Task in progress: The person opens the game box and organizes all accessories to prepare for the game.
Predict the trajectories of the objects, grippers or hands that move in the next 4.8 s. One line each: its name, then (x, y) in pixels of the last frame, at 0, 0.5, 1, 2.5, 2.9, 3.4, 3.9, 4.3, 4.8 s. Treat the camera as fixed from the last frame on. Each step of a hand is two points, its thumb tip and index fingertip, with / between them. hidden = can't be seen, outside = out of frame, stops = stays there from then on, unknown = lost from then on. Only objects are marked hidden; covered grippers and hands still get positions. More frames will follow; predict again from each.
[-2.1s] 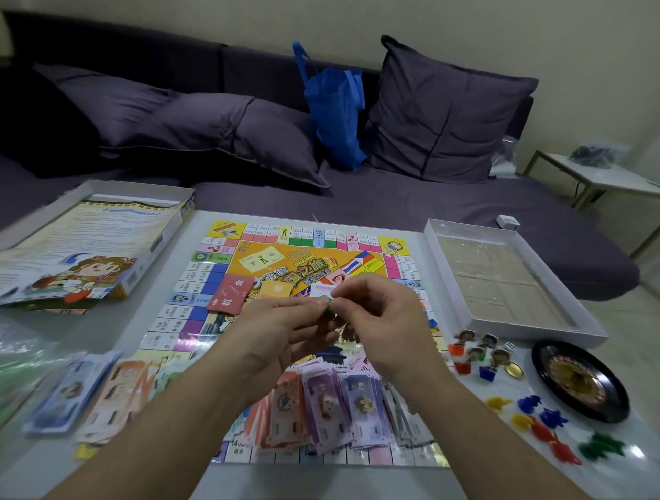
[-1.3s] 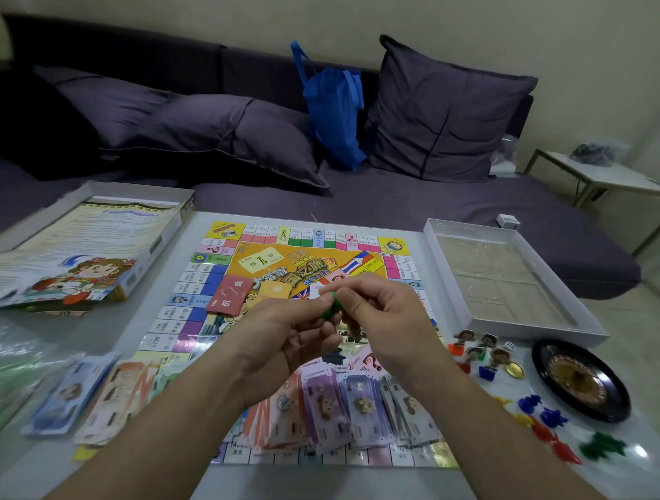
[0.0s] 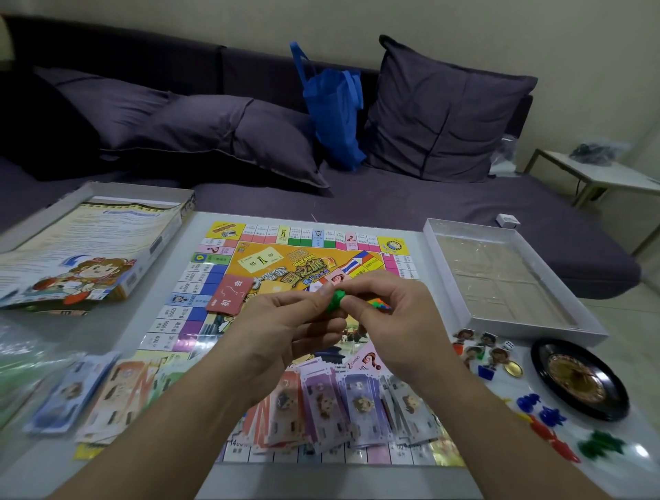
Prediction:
left hand: (332, 293)/(341, 307) (331, 297)/(341, 305) (334, 315)/(334, 309) (340, 313)/(339, 295) (338, 310)/(335, 294) (337, 301)/(340, 304) (339, 298)/(341, 306) (337, 294)/(339, 301) (334, 296)/(336, 302)
right hand: (345, 301)/(336, 289) (342, 303)/(331, 289) (373, 304)/(377, 299) (353, 299)/(352, 292) (349, 300)/(348, 295) (441, 294)/(418, 283) (398, 304)/(387, 293) (384, 289)/(380, 290) (382, 307)/(373, 305)

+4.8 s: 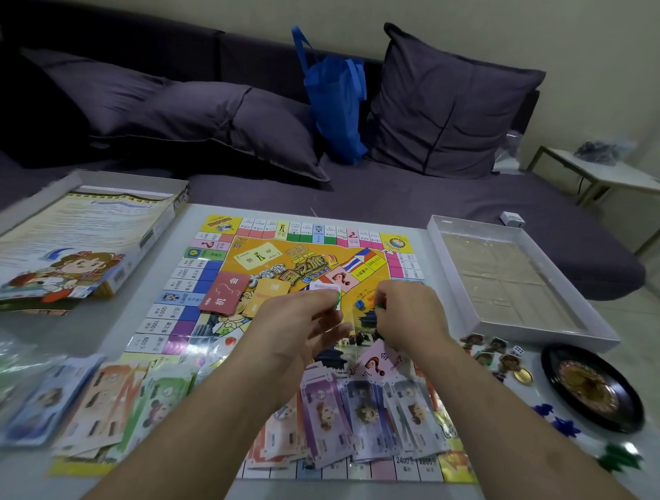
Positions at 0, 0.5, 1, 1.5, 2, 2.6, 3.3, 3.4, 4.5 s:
stack of green plastic houses: (338, 301) (342, 297) (347, 295) (345, 290) (346, 288) (351, 284) (350, 281) (350, 281) (347, 294)
left hand: (338, 298)/(340, 304) (336, 306)/(339, 297) (341, 306)/(346, 301) (340, 294)/(348, 292) (343, 293)/(349, 287) (345, 293)/(351, 281) (343, 290)/(348, 278) (344, 291)/(350, 278) (341, 291)/(349, 289)
right hand: (386, 308)/(376, 306) (360, 276)/(359, 268) (355, 291)/(353, 279) (355, 277)/(353, 267) (361, 274)/(355, 273) (356, 274)/(345, 275) (358, 276)/(347, 272) (358, 276)/(350, 272) (348, 298)/(350, 286)

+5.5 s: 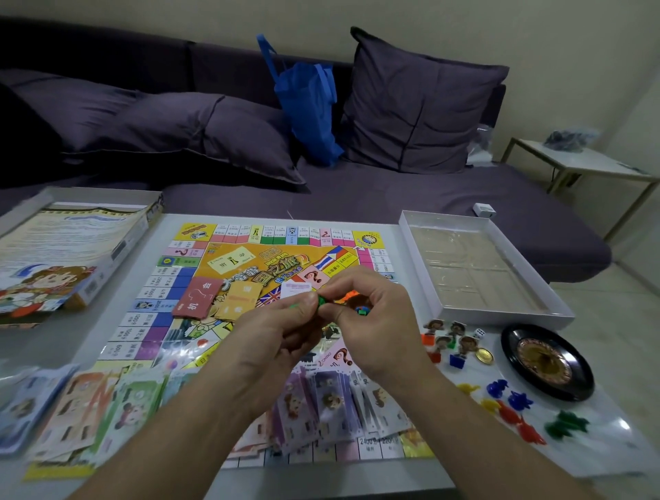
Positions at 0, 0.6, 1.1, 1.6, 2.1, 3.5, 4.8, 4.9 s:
stack of green plastic houses: (316, 302) (312, 319) (307, 316) (297, 315) (294, 313) (291, 293) (304, 293) (306, 295)
left hand: (317, 303)/(328, 301) (321, 312)/(326, 307) (317, 308)/(323, 307) (307, 306)/(313, 306) (302, 304)/(310, 304) (299, 299)/(304, 289) (304, 293)/(314, 285) (306, 295)/(315, 287)
right hand: (321, 309)/(322, 299) (405, 317)/(394, 315) (393, 320)/(390, 315) (391, 301)/(378, 305) (384, 312)/(377, 312) (306, 293)/(309, 284) (319, 284)/(318, 272) (321, 284)/(318, 272)

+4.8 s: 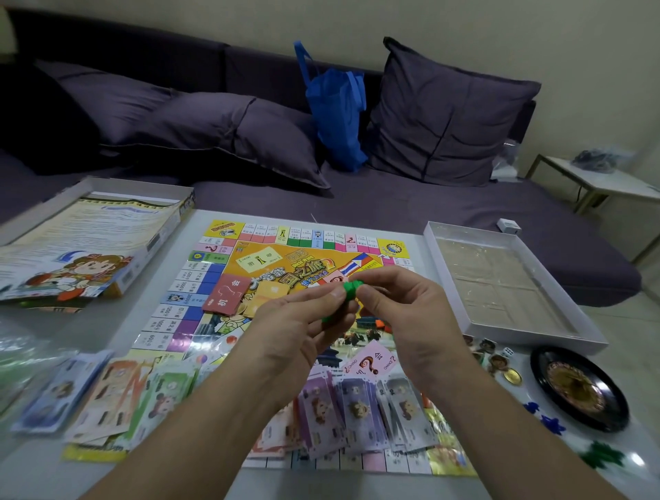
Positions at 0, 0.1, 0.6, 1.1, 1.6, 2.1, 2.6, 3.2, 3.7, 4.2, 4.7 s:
stack of green plastic houses: (342, 299) (344, 301) (342, 304) (334, 313) (331, 310) (324, 316) (327, 316) (331, 316) (336, 315) (334, 320) (336, 322)
left hand: (345, 299)/(351, 292) (347, 301)/(353, 293) (349, 305)/(356, 297) (350, 288)/(356, 303) (342, 291)/(345, 303) (336, 302)/(346, 304) (329, 310)/(334, 312) (340, 305)/(350, 308) (346, 301)/(360, 309) (348, 308)/(361, 314) (350, 310)/(358, 325)
right hand: (358, 291)/(356, 279) (360, 291)/(356, 279) (357, 299)/(351, 285) (371, 297)/(360, 274) (397, 331)/(391, 323) (390, 317)/(385, 308) (364, 311)/(359, 299) (357, 288)/(351, 284) (359, 280)/(351, 283) (356, 288)/(343, 295) (350, 292)/(346, 299)

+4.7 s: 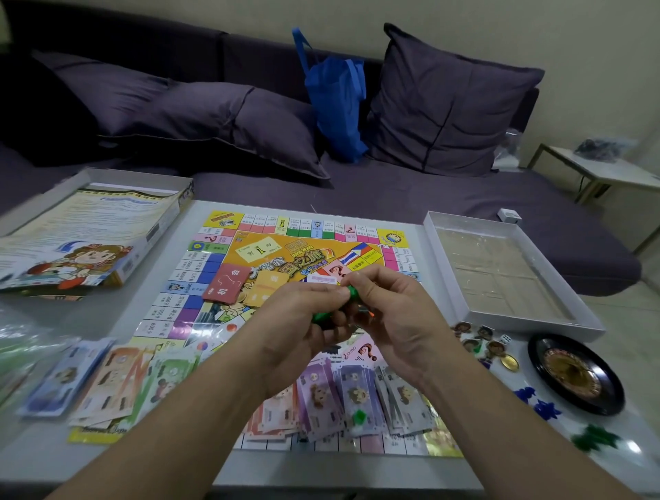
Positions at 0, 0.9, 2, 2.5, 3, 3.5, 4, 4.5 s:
small green plastic house: (359, 418) (359, 403) (362, 291) hidden hidden hidden hidden hidden
left hand: (348, 297)/(357, 311) (331, 319)/(338, 326) (361, 302)/(372, 306) (355, 293)/(368, 299) (341, 290)/(350, 300) (339, 295)/(348, 303) (345, 302)/(359, 310) (335, 303)/(350, 308)
right hand: (348, 278)/(345, 286) (357, 381)/(347, 380) (364, 297)/(371, 290) (400, 280)/(383, 278) (380, 310)/(379, 309) (358, 298)/(362, 289) (357, 300)/(363, 286) (343, 299)/(348, 290)

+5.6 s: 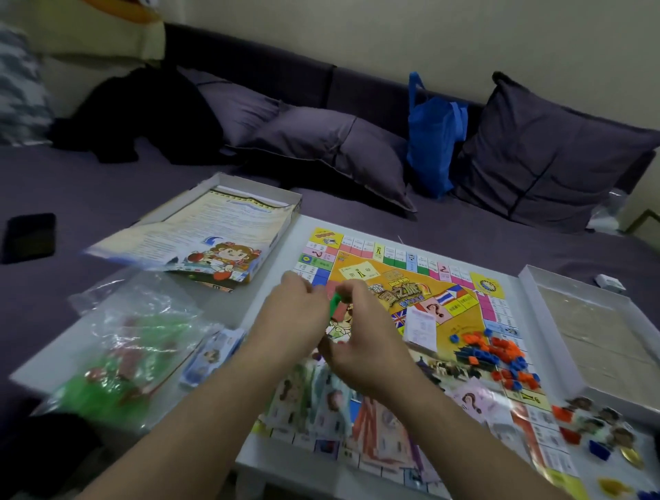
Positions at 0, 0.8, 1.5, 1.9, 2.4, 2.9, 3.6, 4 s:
stack of green plastic houses: (335, 304) (303, 300) (277, 297) stops
small blue plastic house: hidden hidden hidden (471, 352) (461, 329) (473, 322) (468, 328) (458, 327)
left hand: (319, 283)/(317, 289) (281, 269)/(299, 264) (440, 352)/(459, 356) (439, 357)/(458, 363) (458, 342)/(467, 351) (478, 331)/(478, 352) (468, 328)/(471, 340) (458, 324)/(455, 337)
right hand: (309, 340)/(327, 292) (317, 324)/(326, 283) (489, 359)/(472, 345) (485, 349)/(475, 347) (463, 332)/(460, 325) (471, 329)/(474, 318) (461, 338)/(474, 329) (459, 334)/(463, 330)

